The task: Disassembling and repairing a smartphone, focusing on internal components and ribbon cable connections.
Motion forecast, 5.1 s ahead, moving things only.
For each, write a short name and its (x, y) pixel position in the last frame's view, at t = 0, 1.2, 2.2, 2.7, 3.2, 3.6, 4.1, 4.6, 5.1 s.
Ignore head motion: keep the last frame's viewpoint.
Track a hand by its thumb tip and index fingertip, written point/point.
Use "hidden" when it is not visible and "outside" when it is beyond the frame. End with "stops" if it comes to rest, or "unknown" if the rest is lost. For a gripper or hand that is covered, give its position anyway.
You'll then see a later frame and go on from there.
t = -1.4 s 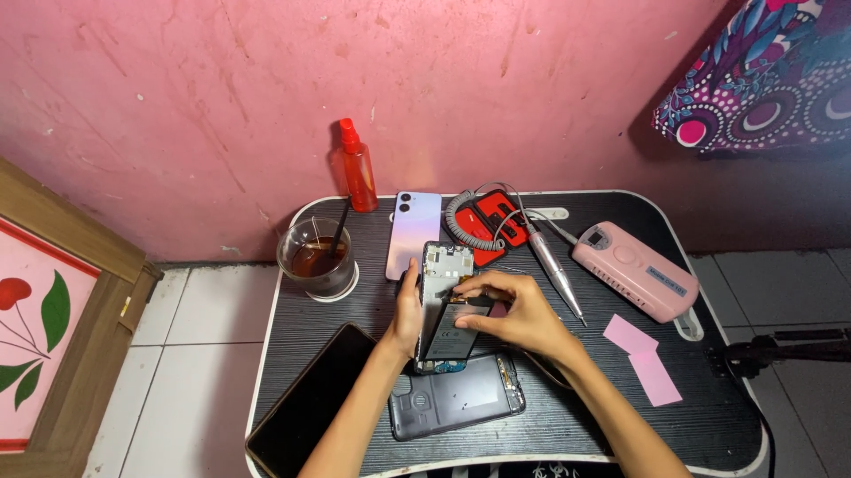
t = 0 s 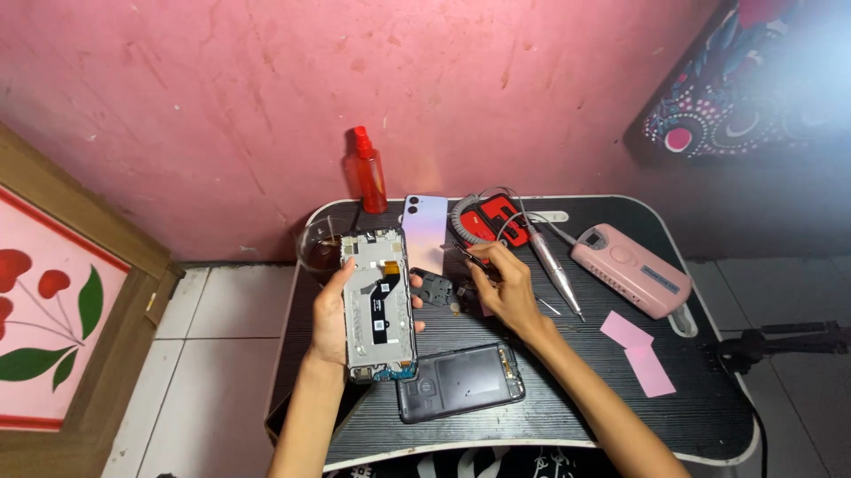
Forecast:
opened smartphone chassis: (379, 305) (367, 360) (441, 283) (440, 288) stops
pink and black phone battery: (476, 262) (408, 240) (420, 221) stops
small blue circuit board: (392, 373) (387, 430) (453, 340) stops
left hand: (352, 260)/(410, 269) (361, 316)/(402, 323) (465, 275)/(446, 254) (462, 280)/(450, 257) (464, 277)/(449, 259) (463, 277)/(446, 262) (463, 279)/(446, 264) (468, 284)/(449, 271) (463, 275)/(443, 261)
right hand: (470, 261)/(468, 257) (425, 267)/(414, 252) (465, 265)/(468, 253) (461, 269)/(468, 260) (464, 265)/(466, 259) (463, 272)/(461, 257) (462, 274)/(461, 254) (465, 274)/(469, 266) (465, 280)/(465, 266)

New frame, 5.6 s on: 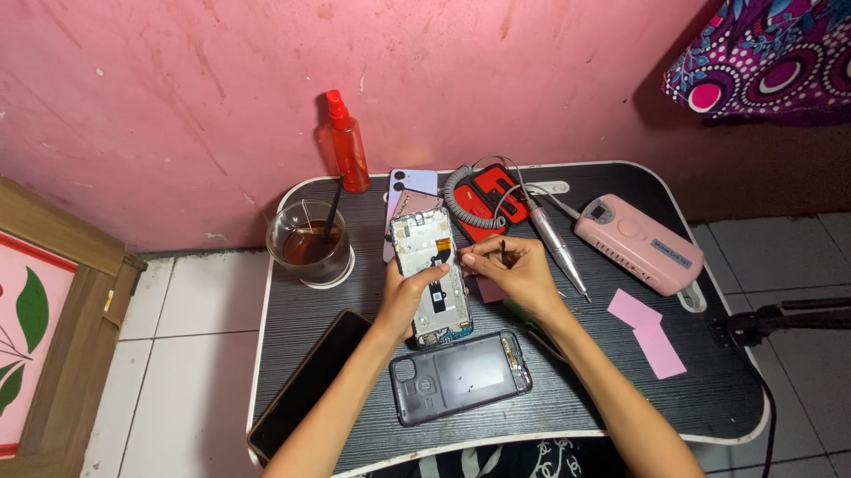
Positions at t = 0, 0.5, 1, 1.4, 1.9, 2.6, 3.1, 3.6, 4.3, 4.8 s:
opened smartphone chassis: (432, 276) (430, 277) (413, 269) (408, 268) (406, 265) (405, 265) (405, 265) (410, 275) (415, 275) (416, 270)
small blue circuit board: (455, 332) (453, 332) (445, 318) (443, 316) (444, 312) (443, 313) (441, 315) (434, 329) (439, 332) (446, 325)
left hand: (456, 263)/(438, 246) (452, 262)/(435, 244) (432, 256)/(427, 234) (425, 252)/(420, 233) (423, 251)/(419, 230) (424, 253)/(415, 230) (425, 252)/(418, 231) (431, 262)/(426, 244) (428, 259)/(410, 251) (432, 255)/(452, 256)
right hand: (461, 260)/(464, 256) (461, 270)/(463, 261) (453, 296)/(451, 283) (462, 307)/(454, 294) (462, 321)/(461, 300) (461, 320)/(462, 301) (462, 312)/(462, 299) (459, 324)/(465, 321) (456, 326)/(468, 326) (467, 316)/(473, 313)

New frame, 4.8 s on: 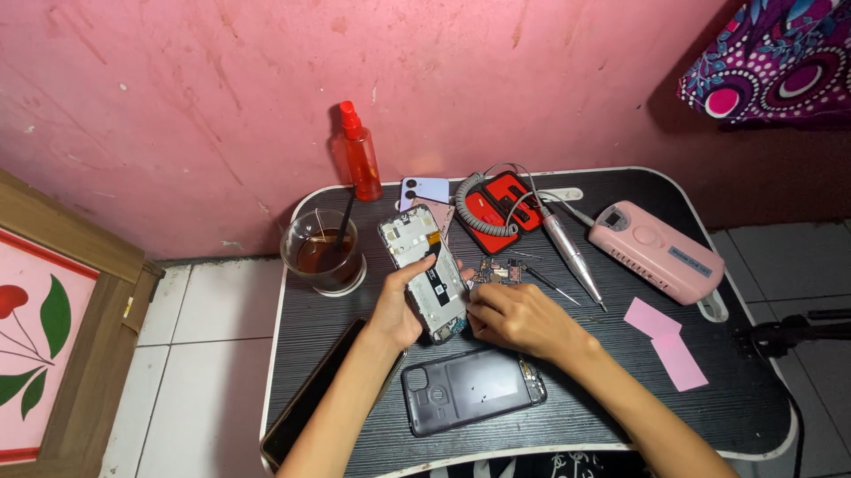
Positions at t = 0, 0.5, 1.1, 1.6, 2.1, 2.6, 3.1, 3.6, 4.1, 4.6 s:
opened smartphone chassis: (424, 272) (434, 263) (440, 262) (441, 261) (439, 259) (438, 257) (439, 260) (439, 257) stops
left hand: (439, 257)/(460, 258) (481, 314)/(464, 258) (485, 325)/(461, 258) (483, 318)/(458, 262) (480, 315)/(455, 262) stops

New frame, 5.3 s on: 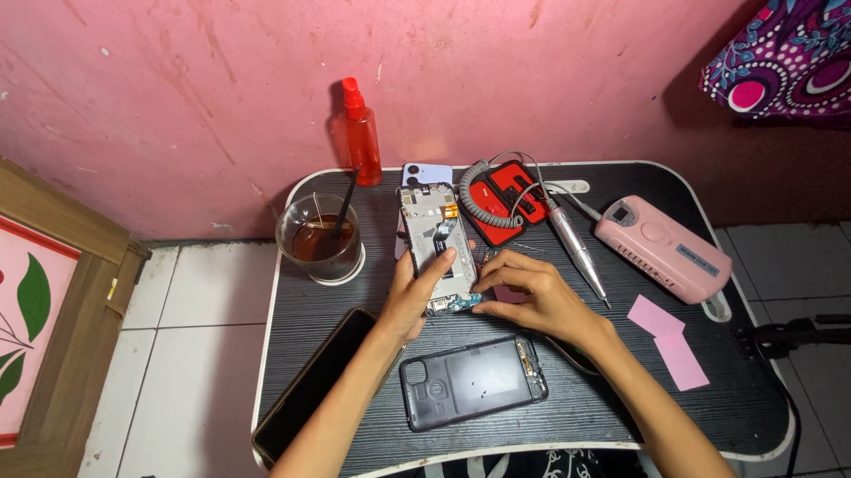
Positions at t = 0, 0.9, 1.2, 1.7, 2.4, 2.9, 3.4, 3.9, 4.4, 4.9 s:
left hand: (472, 235)/(436, 230) (466, 257)/(452, 238) (470, 258)/(454, 237) (471, 263)/(454, 238) (477, 266)/(457, 242) stops
right hand: (476, 307)/(476, 293) (479, 306)/(482, 298) (479, 307)/(486, 303) (479, 314)/(481, 315) (486, 321)/(482, 320) (480, 322)/(489, 320) (481, 322)/(494, 323) (479, 325)/(493, 321) (479, 320)/(480, 322) (477, 323)/(480, 319)

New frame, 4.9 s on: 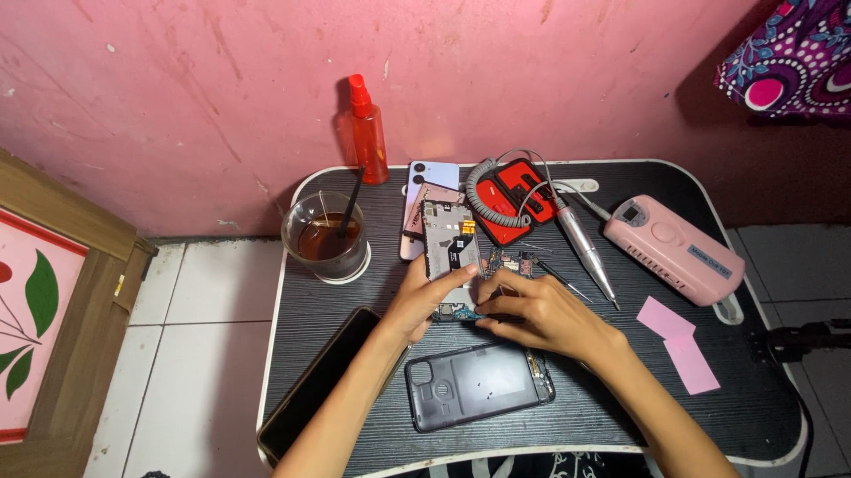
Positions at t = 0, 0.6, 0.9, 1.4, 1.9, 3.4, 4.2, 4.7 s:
opened smartphone chassis: (452, 262) (458, 265) (458, 266) (458, 269) (456, 265) (430, 235) (426, 231) (435, 239)
left hand: (482, 264)/(466, 246) (490, 266)/(470, 252) (484, 268)/(471, 255) (483, 268)/(460, 261) (477, 262)/(462, 258) (442, 221)/(428, 220) (438, 239)/(418, 222) (434, 223)/(451, 220)
right hand: (482, 322)/(485, 318) (485, 331)/(486, 323) (486, 330)/(487, 325) (487, 327)/(492, 323) (472, 309)/(472, 311) (539, 231)/(526, 223) (467, 322)/(472, 322) (513, 288)/(515, 275)

